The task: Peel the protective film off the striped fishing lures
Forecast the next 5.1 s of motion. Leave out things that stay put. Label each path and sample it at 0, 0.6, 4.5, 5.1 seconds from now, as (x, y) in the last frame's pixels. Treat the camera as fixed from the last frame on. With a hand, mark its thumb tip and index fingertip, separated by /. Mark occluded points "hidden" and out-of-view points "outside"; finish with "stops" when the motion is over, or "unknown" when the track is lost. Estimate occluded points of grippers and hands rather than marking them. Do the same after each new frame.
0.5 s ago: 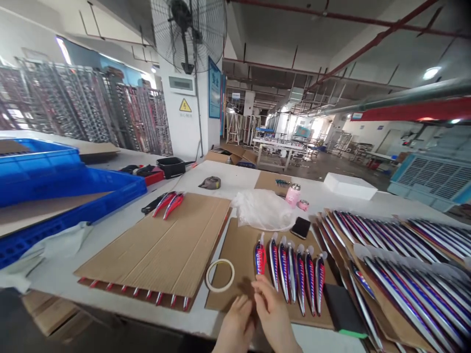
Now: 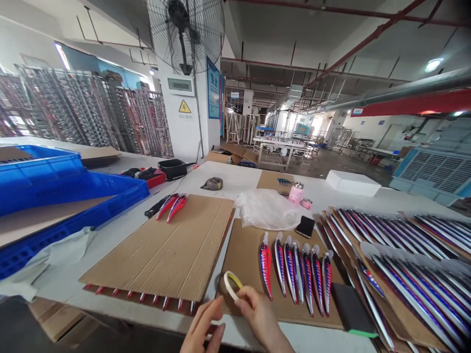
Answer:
roll of masking tape: (233, 287) (256, 296) (231, 272) (231, 272)
red and blue striped fishing lure: (177, 206) (177, 206) outside (241, 351)
left hand: (221, 318)/(222, 295) (239, 316)/(241, 327) outside/(229, 326) (236, 318)/(243, 282)
right hand: (239, 299)/(236, 304) (253, 313)/(247, 311) (249, 316)/(235, 304) (249, 319)/(240, 323)

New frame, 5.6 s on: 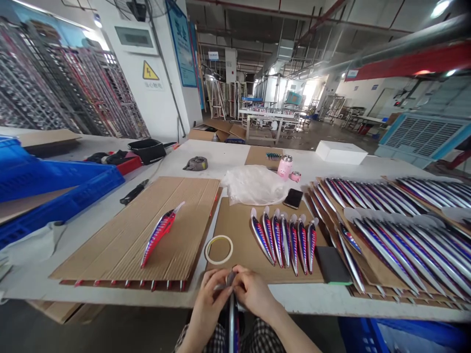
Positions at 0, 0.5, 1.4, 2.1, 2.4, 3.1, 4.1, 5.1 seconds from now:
red and blue striped fishing lure: (233, 322) (232, 321) (232, 323) (233, 323) (232, 323) (232, 324) (245, 268) (249, 241)
left hand: (228, 286)/(229, 274) (230, 292)/(234, 275) (224, 291)/(229, 290) (229, 287)/(233, 292) (228, 288)/(231, 295) (228, 288)/(230, 295) (243, 268)/(241, 249) unknown
right hand: (238, 290)/(232, 296) (239, 288)/(231, 291) (239, 289)/(230, 293) (240, 288)/(232, 290) (239, 290)/(233, 289) (238, 286)/(230, 293) (267, 282)/(263, 271) (224, 266)/(217, 272)

